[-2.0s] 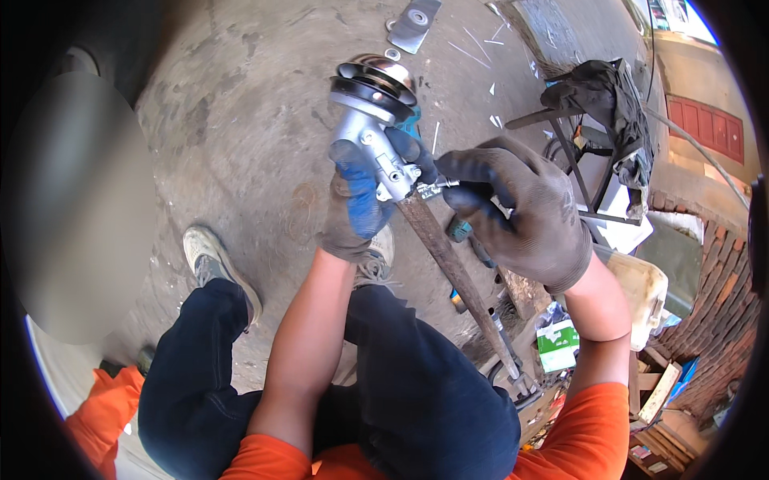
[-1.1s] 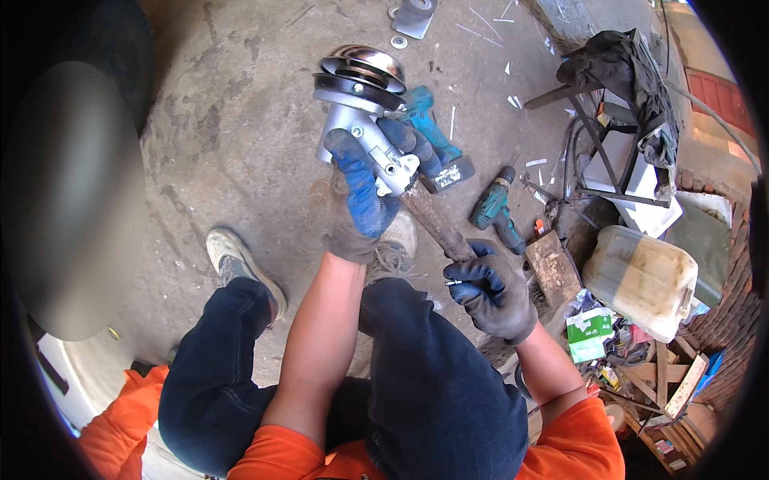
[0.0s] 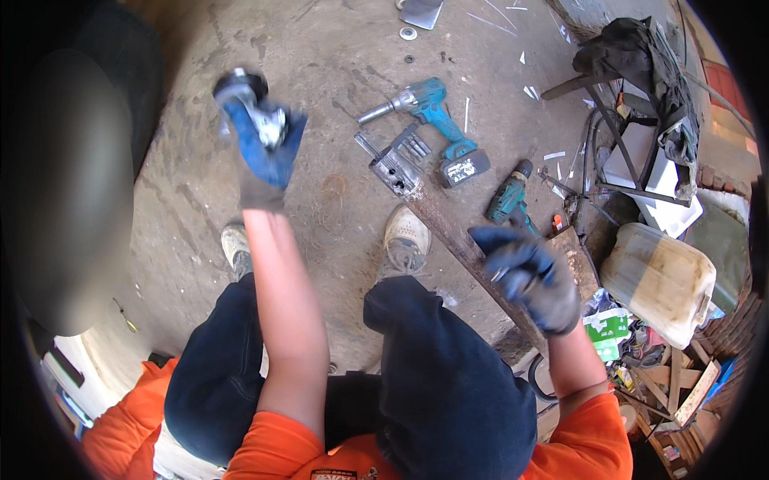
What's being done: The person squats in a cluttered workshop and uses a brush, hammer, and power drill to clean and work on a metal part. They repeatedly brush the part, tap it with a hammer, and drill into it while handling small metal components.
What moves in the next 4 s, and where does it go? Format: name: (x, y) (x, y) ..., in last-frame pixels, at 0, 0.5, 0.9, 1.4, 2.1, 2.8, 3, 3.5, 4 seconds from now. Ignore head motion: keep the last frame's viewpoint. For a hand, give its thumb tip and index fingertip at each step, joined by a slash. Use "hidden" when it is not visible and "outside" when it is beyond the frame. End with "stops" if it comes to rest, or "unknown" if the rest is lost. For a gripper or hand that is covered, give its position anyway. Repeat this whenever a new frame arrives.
silver trimmer gearbox head: (249, 104) (310, 208) (287, 214) (284, 220) stops
dark green cordless drill: (511, 198) (511, 198) (508, 194) (620, 223) (677, 321) (612, 365) (601, 357) (574, 365) (575, 350)
left hand: (227, 107)/(263, 99) (312, 209)/(321, 213) (305, 227)/(301, 240) (390, 230)/(387, 187) (478, 213)/(483, 196) (480, 198)/(486, 216) (473, 214)/(490, 200) (469, 215)/(487, 184) (469, 216)/(489, 188)
right hand: (505, 283)/(492, 263) (496, 152)/(503, 150) (509, 220)/(521, 199) (597, 231)/(588, 208) (621, 380)/(630, 312) (592, 382)/(594, 305) (581, 370)/(584, 303) (554, 383)/(573, 293) (553, 374)/(573, 298)

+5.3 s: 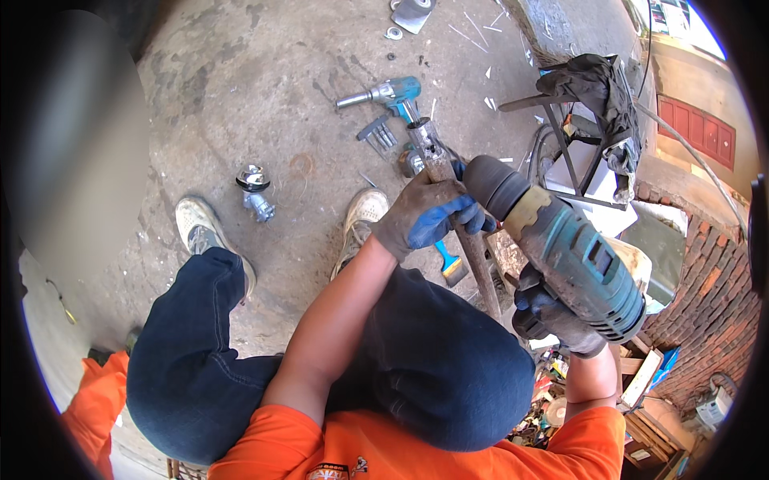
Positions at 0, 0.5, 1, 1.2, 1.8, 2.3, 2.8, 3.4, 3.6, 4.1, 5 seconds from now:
dark green cordless drill: (568, 254) (578, 254) (651, 212) (638, 207) (625, 131) (612, 66) (607, 47) (607, 219) (602, 237) (588, 246) (615, 209)
left hand: (462, 191)/(469, 188) (464, 188)/(479, 181) (480, 185)/(498, 186) (482, 185)/(497, 185) (481, 181)/(499, 184) (486, 182)/(504, 186) (488, 182)/(506, 188) (474, 185)/(488, 180) (475, 189)/(487, 182) (472, 194)/(483, 188) (478, 190)/(493, 180)
right hand: (533, 304)/(534, 265) (539, 291)/(540, 264) (635, 296)/(615, 233) (616, 296)/(605, 233) (631, 243)/(610, 172) (647, 163)/(614, 103) (640, 157)/(629, 137) (579, 295)/(575, 245) (568, 310)/(581, 236) (542, 305)/(559, 253) (588, 295)/(583, 228)

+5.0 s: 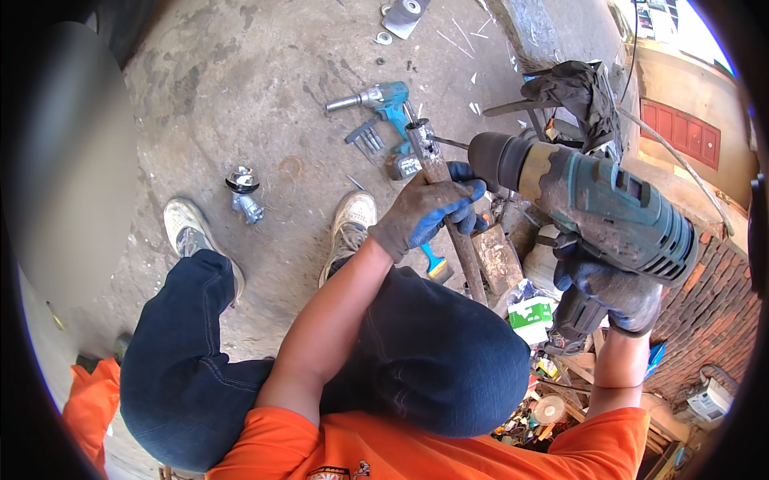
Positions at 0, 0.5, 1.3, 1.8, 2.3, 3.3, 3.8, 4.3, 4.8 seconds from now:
dark green cordless drill: (598, 206) (611, 172) (595, 196) (565, 239) (604, 184) (584, 229) (612, 201) (475, 193) (460, 198)
left hand: (467, 192)/(481, 182) (476, 187)/(492, 187) (465, 185)/(479, 195) (463, 193)/(472, 193) (466, 186)/(482, 191) (468, 190)/(477, 193) (464, 187)/(478, 188) (453, 205)/(466, 186) (452, 216)/(479, 200)
right hand: (575, 286)/(568, 225) (592, 258)/(586, 193) (585, 268)/(579, 203) (522, 293)/(553, 248) (588, 253)/(594, 176) (553, 288)/(596, 215) (608, 270)/(609, 202) (478, 214)/(490, 175) (427, 226)/(436, 218)

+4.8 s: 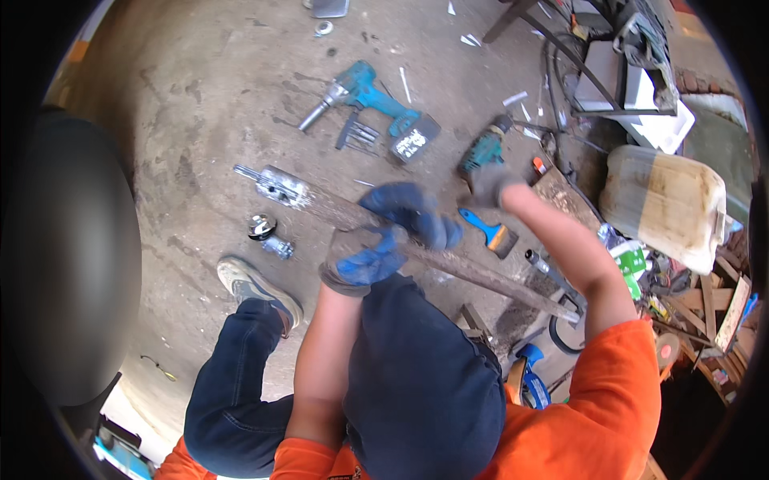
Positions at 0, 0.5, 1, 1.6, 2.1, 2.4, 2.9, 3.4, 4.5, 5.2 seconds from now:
long rusty shaft tube: (390, 238) (410, 238) (343, 179) (429, 247) (416, 233) (399, 209) (431, 244) (446, 197) (442, 185) (445, 212)
blue-handled paintbrush: (491, 234) (522, 144) (283, 335) (323, 202) (276, 190) (529, 43) (579, 65) (582, 87) (614, 118) (645, 50)
left hand: (391, 240)/(437, 197) (411, 212)/(446, 186) (419, 198)/(445, 172) (419, 203)/(448, 181) (431, 207)/(462, 192) (439, 202)/(469, 188) (501, 265)/(541, 239) (521, 234)/(550, 214) (497, 198)/(533, 184) (489, 206)/(520, 190)
right hand: (470, 199)/(480, 185) (514, 145)/(525, 144) (336, 325)/(291, 303) (424, 135)/(411, 90) (391, 192)/(382, 112) (559, 47)/(560, 29) (603, 65)/(597, 52) (598, 92)/(597, 78) (654, 133)/(648, 109) (638, 71)/(639, 18)

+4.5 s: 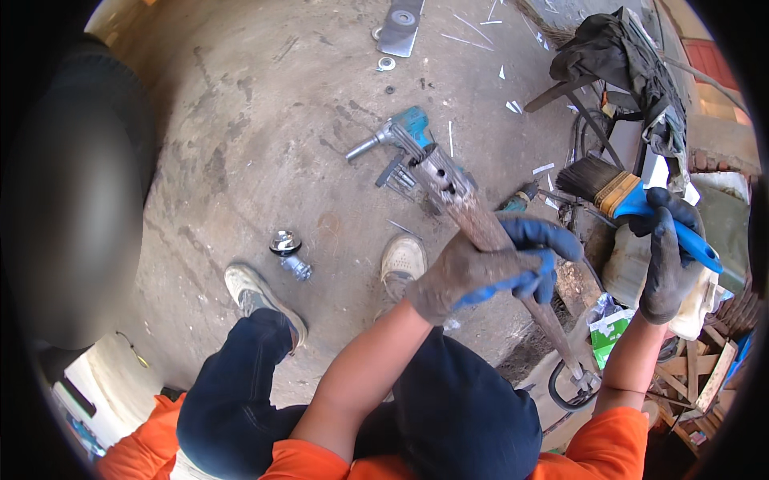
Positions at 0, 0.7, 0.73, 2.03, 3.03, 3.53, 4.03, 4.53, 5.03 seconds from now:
long rusty shaft tube: (495, 246) (492, 269) (491, 266) (507, 248) (513, 243) (500, 247) (490, 261) (473, 269) (498, 292)
blue-handled paintbrush: (633, 200) (679, 197) (625, 257) (103, 274) (86, 300) (340, 236) (529, 268) (629, 144) (593, 169)
left hand: (542, 262)/(566, 253) (533, 268)/(556, 257) (531, 267)/(554, 254) (542, 267)/(565, 251) (546, 260)/(568, 249) (537, 262)/(562, 252) (531, 268)/(558, 257) (525, 294)/(549, 276) (551, 311)/(586, 285)
right hand: (663, 215)/(660, 193) (670, 200)/(680, 166) (650, 232)/(663, 196) (136, 211)/(126, 129) (105, 219)/(122, 143) (521, 168)/(421, 40) (613, 223)/(618, 185) (663, 161)/(653, 137) (611, 172)/(607, 164)

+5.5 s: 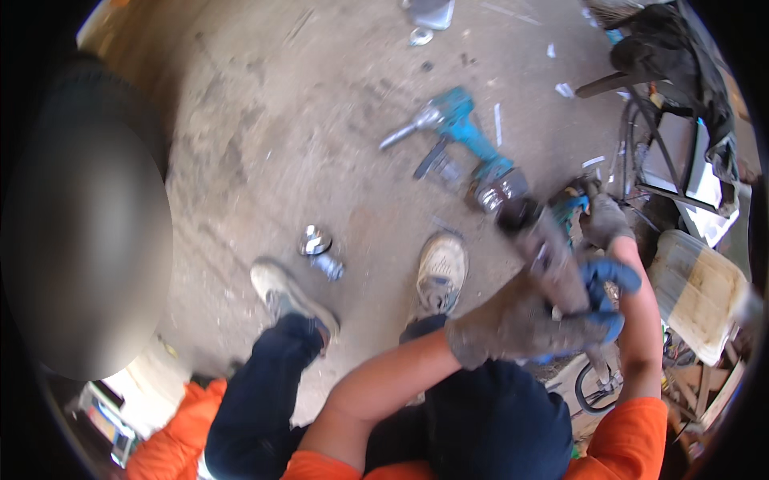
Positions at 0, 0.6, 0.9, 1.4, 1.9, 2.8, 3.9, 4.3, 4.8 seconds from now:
silver trimmer gearbox head: (320, 251) (316, 249) (306, 239) (274, 108) (319, 151) (380, 164) (417, 161) (395, 174) (381, 185)
long rusty shaft tube: (559, 276) (565, 253) (512, 274) (508, 286) (512, 287) (517, 277) (528, 279) (549, 322) (514, 302)
blue-handled paintbrush: (585, 199) (584, 214) (582, 223) (582, 223) (582, 223) (582, 223) (582, 223) (582, 223) hidden
left hand: (601, 340)/(616, 282) (328, 250)/(317, 242) (318, 229)/(314, 230) (286, 112)/(284, 86) (349, 167)/(344, 132) (444, 186)/(421, 172) (471, 200)/(446, 143) (443, 205)/(416, 148) (439, 219)/(402, 168)
right hand: (583, 209)/(584, 178) (556, 314)/(565, 258) (521, 315)/(531, 261) (515, 339)/(518, 289) (515, 337)/(520, 288) (513, 316)/(520, 287) (517, 328)/(521, 285) (471, 65)/(474, 65) (412, 49)/(413, 46)

